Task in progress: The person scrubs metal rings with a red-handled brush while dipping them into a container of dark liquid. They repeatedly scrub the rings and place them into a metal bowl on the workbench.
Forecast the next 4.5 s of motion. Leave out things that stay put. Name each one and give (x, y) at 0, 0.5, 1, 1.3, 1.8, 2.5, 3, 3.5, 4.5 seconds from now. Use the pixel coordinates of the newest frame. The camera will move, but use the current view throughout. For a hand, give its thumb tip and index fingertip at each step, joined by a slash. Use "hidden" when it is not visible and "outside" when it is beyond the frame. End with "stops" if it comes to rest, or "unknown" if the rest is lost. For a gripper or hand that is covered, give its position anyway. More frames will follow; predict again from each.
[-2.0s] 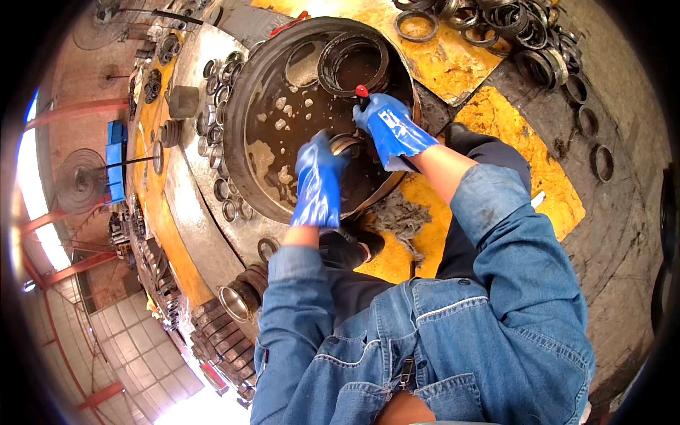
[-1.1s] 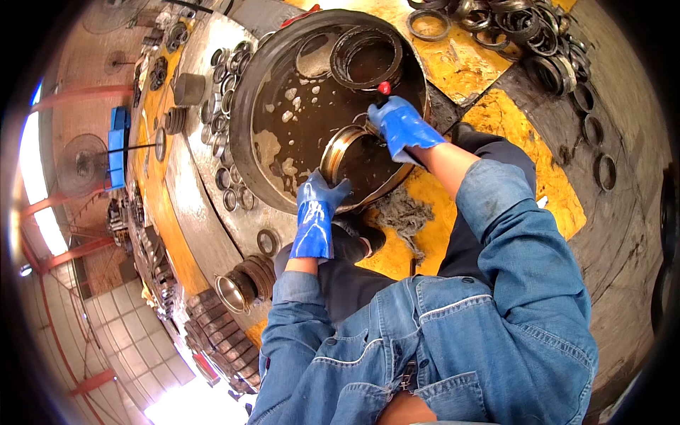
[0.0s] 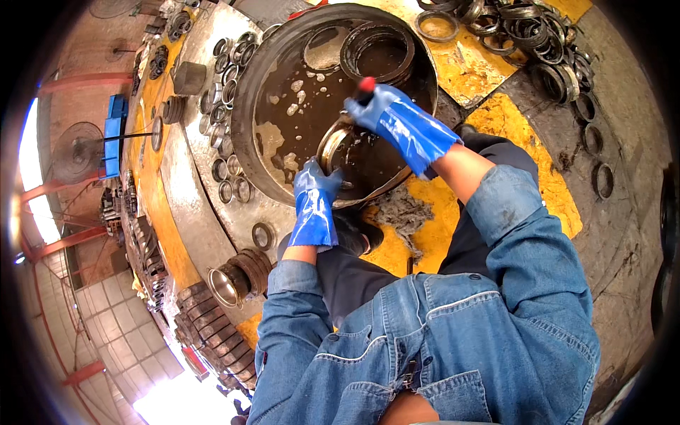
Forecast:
red-handled brush: (362, 97) (388, 100) (358, 89) (384, 120) (407, 126) (416, 120) (418, 120) (417, 119) hidden
shiny metal bearing ring: (346, 152) (351, 146) (343, 148) (320, 143) (342, 152) (334, 166) (322, 176) (335, 166) (333, 167)
left hand: (342, 166)/(322, 159) (348, 159)/(333, 153) (341, 158)/(329, 147) (316, 152)/(305, 146) (331, 155)/(331, 142) (317, 168)/(327, 156) (306, 188)/(316, 165) (320, 181)/(325, 156) (318, 177)/(325, 158)
right hand: (352, 101)/(365, 104) (382, 104)/(396, 109) (343, 96)/(356, 108) (370, 123)/(386, 133) (396, 126)/(409, 122) (403, 124)/(418, 120) stops

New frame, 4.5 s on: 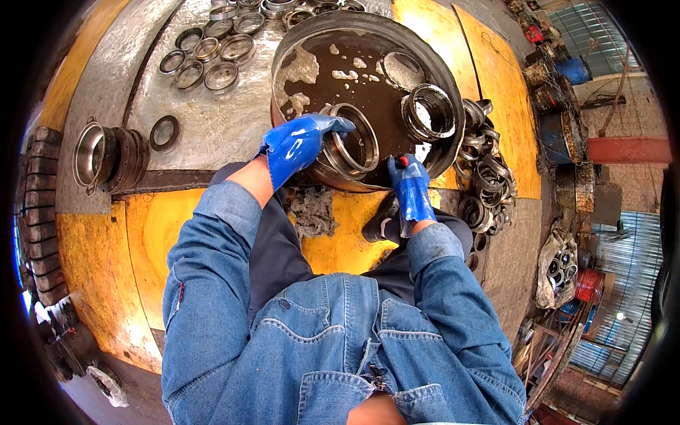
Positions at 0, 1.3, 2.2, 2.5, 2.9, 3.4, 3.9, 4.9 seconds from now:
red-handled brush: hidden (401, 164) (402, 163) (402, 163) (402, 163) (402, 163) (402, 163) (387, 165)
shiny metal bearing ring: (347, 140) (347, 141) (348, 141) (348, 141) (348, 141) (348, 141) (348, 141) outside
left hand: (324, 135)/(349, 129) (328, 133)/(351, 129) (324, 132)/(341, 125) (338, 129)/(350, 127) unknown

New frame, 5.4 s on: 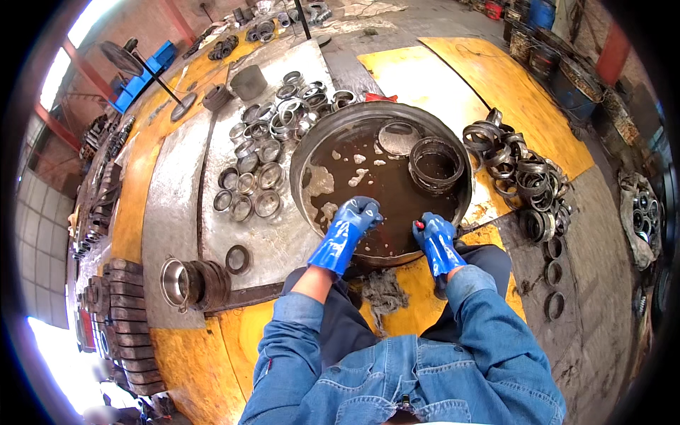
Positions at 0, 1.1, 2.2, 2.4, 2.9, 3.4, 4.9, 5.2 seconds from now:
red-handled brush: (420, 226) (406, 205) (402, 221) (400, 225) (395, 228) (388, 233) (421, 187) (409, 189)
left hand: (375, 202)/(376, 202) (382, 207)/(381, 213) (333, 172)/(323, 172) (341, 162)/(327, 163) (341, 175)/(341, 164) (334, 170)/(332, 170) (360, 224)/(352, 217) (367, 225)/(359, 218)
right hand: (416, 225)/(425, 225) (403, 193)/(400, 203) (397, 222)/(407, 224) (392, 226)/(402, 229) (391, 228)/(400, 231) (386, 235)/(394, 235) (405, 186)/(408, 186) (395, 189)/(398, 191)

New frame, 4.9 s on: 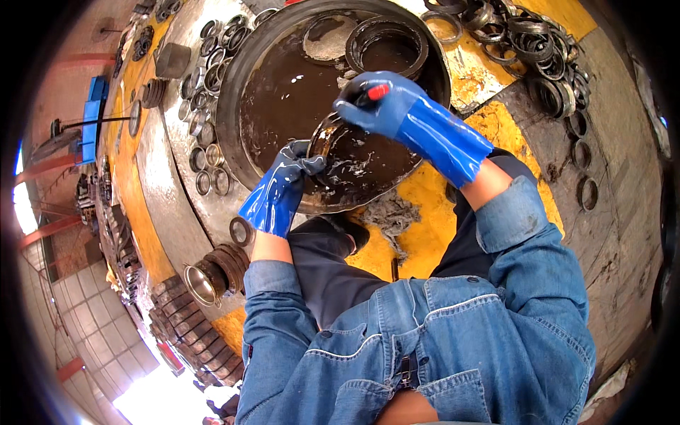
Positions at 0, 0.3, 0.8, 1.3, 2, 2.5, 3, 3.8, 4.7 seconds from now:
red-handled brush: (363, 100) (353, 105) (389, 97) (360, 101) (323, 183) (391, 99) (378, 101) (381, 104) (334, 173)
shiny metal bearing ring: (336, 147) (330, 152) (348, 143) (339, 156) (341, 156) (345, 149) (348, 138) (344, 150) (348, 151)
left hand: (316, 165)/(308, 158) (322, 165)/(314, 157) (349, 150)/(333, 137) (342, 174)/(330, 163) (341, 175)/(326, 164) (341, 175)/(314, 158) (343, 139)/(329, 130) (341, 169)/(321, 160) (333, 156)/(336, 152)
right hand: (337, 111)/(346, 105) (331, 115)/(341, 111) (376, 94)/(388, 102) (338, 113)/(348, 116) (317, 180)/(324, 168) (378, 94)/(389, 103) (371, 112)/(379, 114) (366, 104)/(378, 105) (325, 171)/(328, 163)

